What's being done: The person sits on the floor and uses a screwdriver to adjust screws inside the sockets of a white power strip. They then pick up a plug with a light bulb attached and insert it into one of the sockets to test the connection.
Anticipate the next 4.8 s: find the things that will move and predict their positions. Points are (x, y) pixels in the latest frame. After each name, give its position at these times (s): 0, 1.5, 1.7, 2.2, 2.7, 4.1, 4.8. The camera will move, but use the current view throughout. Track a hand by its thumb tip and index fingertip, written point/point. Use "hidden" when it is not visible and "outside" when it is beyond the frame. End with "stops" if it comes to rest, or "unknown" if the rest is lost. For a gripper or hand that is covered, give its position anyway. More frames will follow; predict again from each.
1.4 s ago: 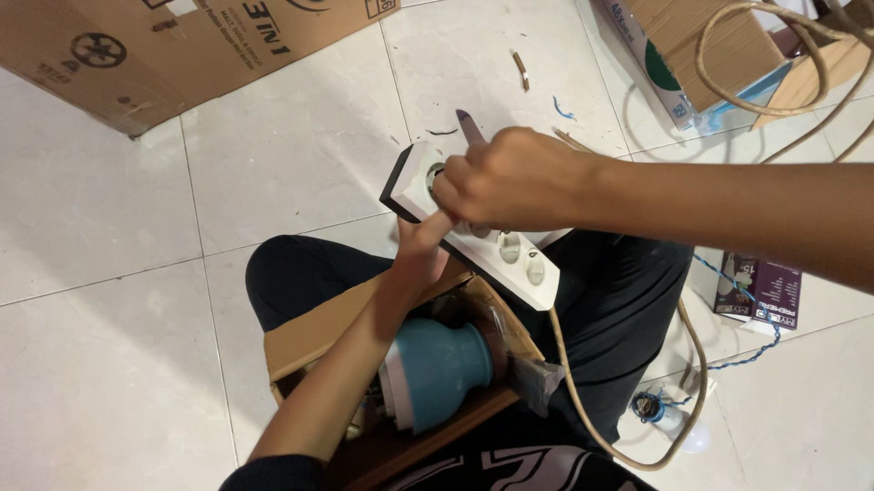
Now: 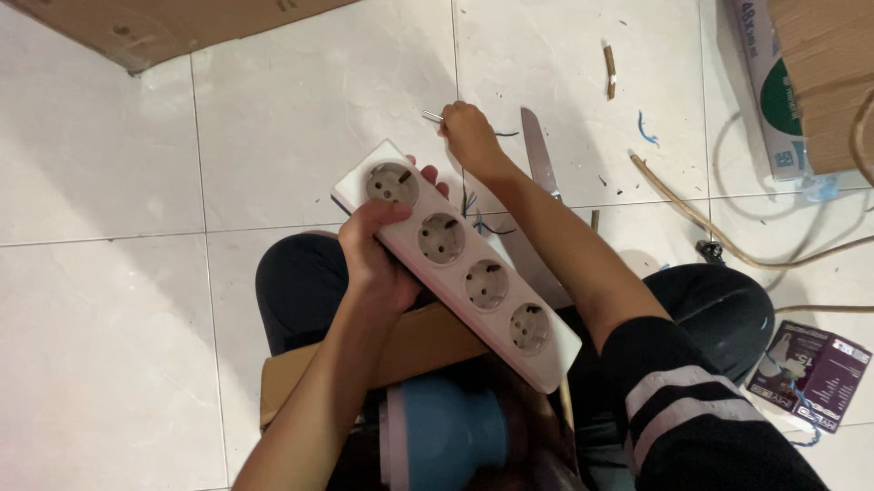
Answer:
white four-socket power strip: (462, 262) (441, 221) (438, 229) (439, 227) (447, 224) (440, 221) (429, 221)
black-handled screwdriver: hidden hidden hidden hidden hidden (598, 295) (664, 329)
small metal screw: hidden (485, 341) (471, 334) (469, 330) (468, 331) (483, 314) (475, 313)
left hand: (398, 211)/(411, 165) (362, 217)/(466, 190) (353, 216)/(466, 189) (353, 216)/(469, 187) (367, 212)/(478, 189) (365, 210)/(473, 191) (355, 218)/(456, 198)
right hand: (443, 131)/(446, 129) (499, 347)/(518, 352) (488, 337)/(503, 341) (480, 328)/(493, 331) (477, 329)/(487, 328) (615, 302)/(596, 275) (724, 337)/(745, 303)

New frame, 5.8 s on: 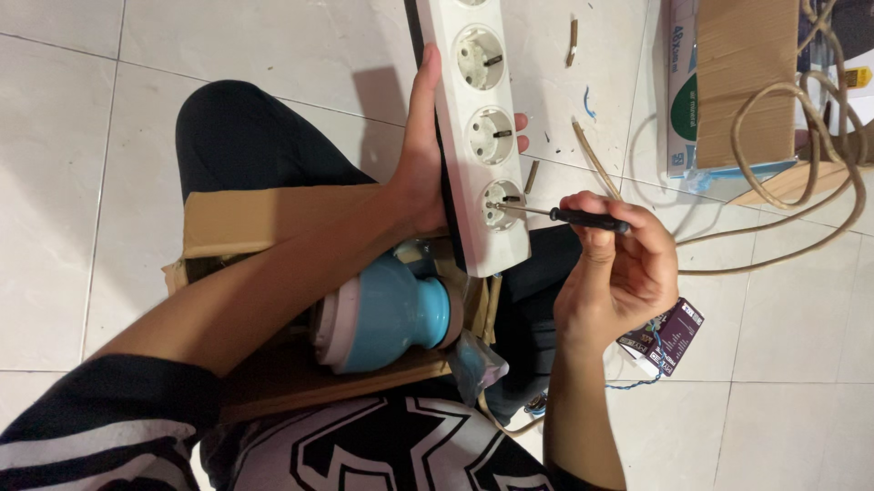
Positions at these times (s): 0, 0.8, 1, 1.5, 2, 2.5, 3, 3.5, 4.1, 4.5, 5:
right hand: (600, 221)/(616, 204) (608, 226)/(605, 214) (583, 231)/(601, 221) (562, 212)/(591, 233) (586, 192)/(566, 182) (575, 206)/(591, 194) (571, 200)/(604, 188) (579, 207)/(590, 190) (565, 213)/(577, 192) (566, 220)/(588, 202) (576, 219)/(576, 185)

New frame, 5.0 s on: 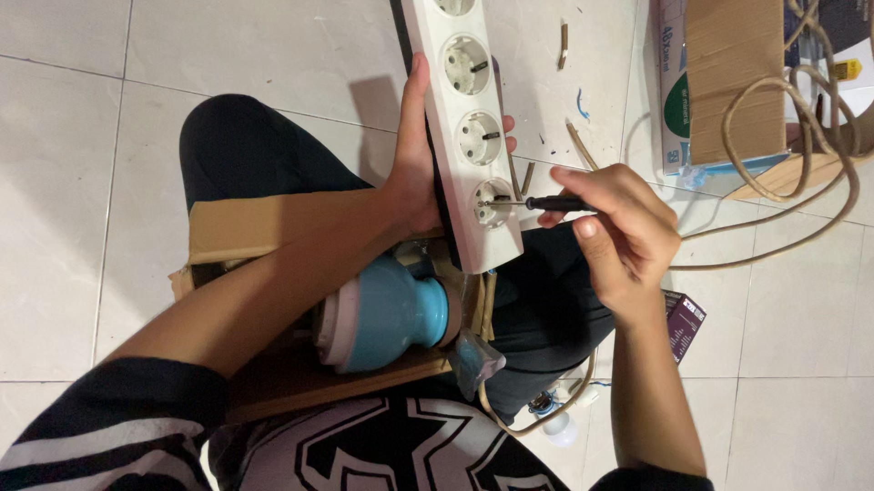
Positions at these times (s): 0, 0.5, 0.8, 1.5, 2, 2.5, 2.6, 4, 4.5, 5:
left hand: (411, 64)/(497, 88) (409, 64)/(496, 89) (414, 66)/(497, 97) (423, 66)/(506, 96) (425, 68)/(509, 102) (421, 67)/(504, 103) (421, 68)/(503, 101) (420, 65)/(501, 98) stops
right hand: (563, 210)/(562, 178) (539, 214)/(568, 200) (538, 210)/(578, 202) (542, 210)/(590, 207) (564, 210)/(585, 198) (548, 212)/(575, 196) (545, 215)/(573, 203) (557, 214)/(584, 206) (574, 224)/(568, 205) (563, 225)/(567, 194)

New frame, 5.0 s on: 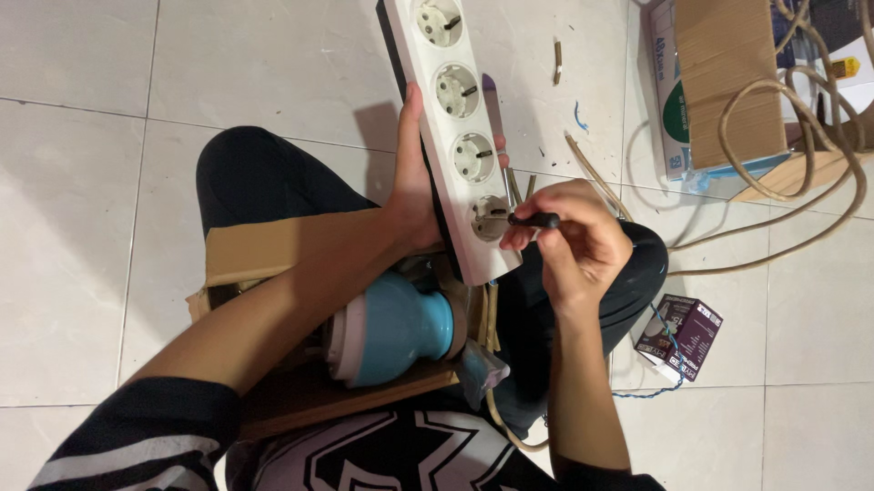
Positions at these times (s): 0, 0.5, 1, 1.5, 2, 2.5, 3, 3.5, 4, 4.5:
black-handled screwdriver: (522, 220) (525, 221) (546, 226) (546, 232) (547, 224) (544, 228) (544, 232) (550, 228) (548, 232) (544, 235)
left hand: (403, 91)/(485, 111) (402, 94)/(483, 112) (411, 97)/(487, 113) (418, 99)/(488, 111) (430, 100)/(502, 124) (423, 98)/(504, 129) (428, 99)/(503, 124) (427, 101)/(500, 121) stops
right hand: (544, 232)/(547, 202) (533, 223)/(579, 206) (561, 232)/(575, 223) (571, 255)/(585, 236) (565, 239)/(599, 224) (556, 244)/(599, 237) (543, 249)/(571, 217) (555, 252)/(585, 216) (547, 260)/(578, 222) (547, 256)/(583, 235)

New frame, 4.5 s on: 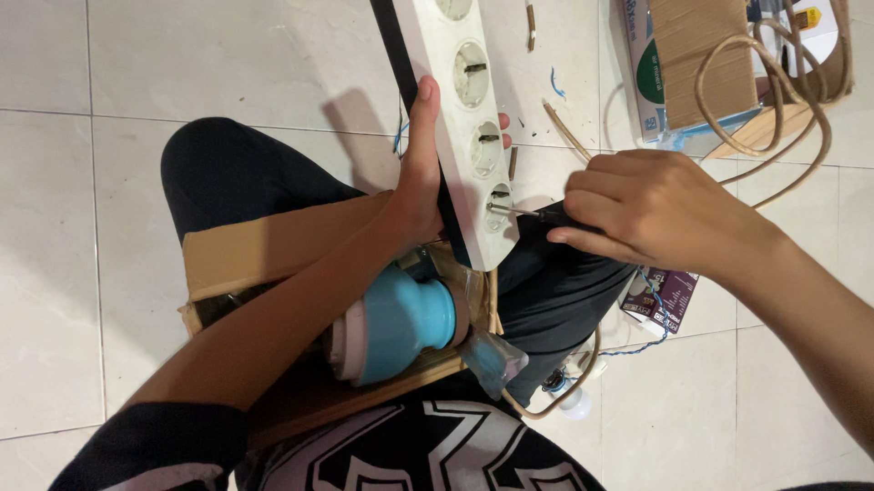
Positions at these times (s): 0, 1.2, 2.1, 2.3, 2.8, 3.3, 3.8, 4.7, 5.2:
white four-socket power strip: (470, 113) (462, 125) (466, 135) (464, 132) (464, 128) (473, 129) (480, 132) (472, 131) (470, 129)
black-handled screwdriver: (549, 215) (551, 231) (574, 230) (567, 222) (556, 227) (569, 229) (566, 225) (551, 227) (564, 221)
left hand: (422, 81)/(491, 94) (421, 90)/(491, 117) (416, 109)/(494, 131) (414, 110)/(491, 131) (413, 102)/(498, 127) (420, 100)/(503, 128) (423, 103)/(507, 131) (415, 100)/(492, 113) (412, 98)/(495, 117)
right hand: (554, 237)/(589, 213) (554, 250)/(585, 224) (567, 252)/(621, 237) (568, 247)/(593, 219) (564, 234)/(572, 237) (593, 242)/(598, 223) (569, 223)/(605, 236) (557, 231)/(595, 234) (560, 242)/(579, 217)

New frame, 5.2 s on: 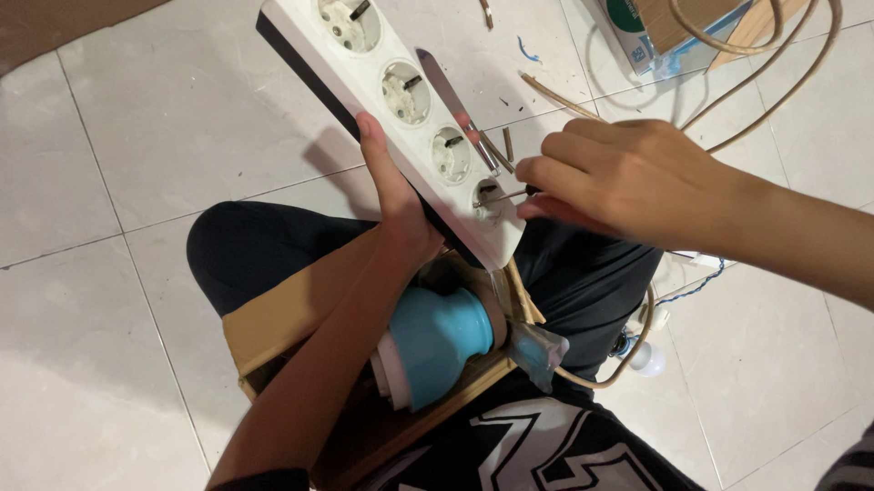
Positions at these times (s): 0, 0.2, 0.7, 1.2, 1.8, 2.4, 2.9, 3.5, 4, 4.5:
left hand: (351, 123)/(445, 105) (349, 120)/(439, 103) (341, 116)/(449, 107) (344, 120)/(449, 110) (351, 122)/(453, 110) (348, 116)/(445, 105) (347, 119)/(431, 100) (344, 118)/(426, 97) (342, 120)/(426, 98) (346, 122)/(432, 105)
right hand: (534, 211)/(544, 182) (550, 200)/(559, 180) (554, 184)/(557, 172) (566, 193)/(562, 176) (577, 184)/(560, 173) (541, 201)/(543, 167) (532, 204)/(545, 163) (540, 199)/(575, 178) (546, 198)/(552, 179) (545, 206)/(549, 173)

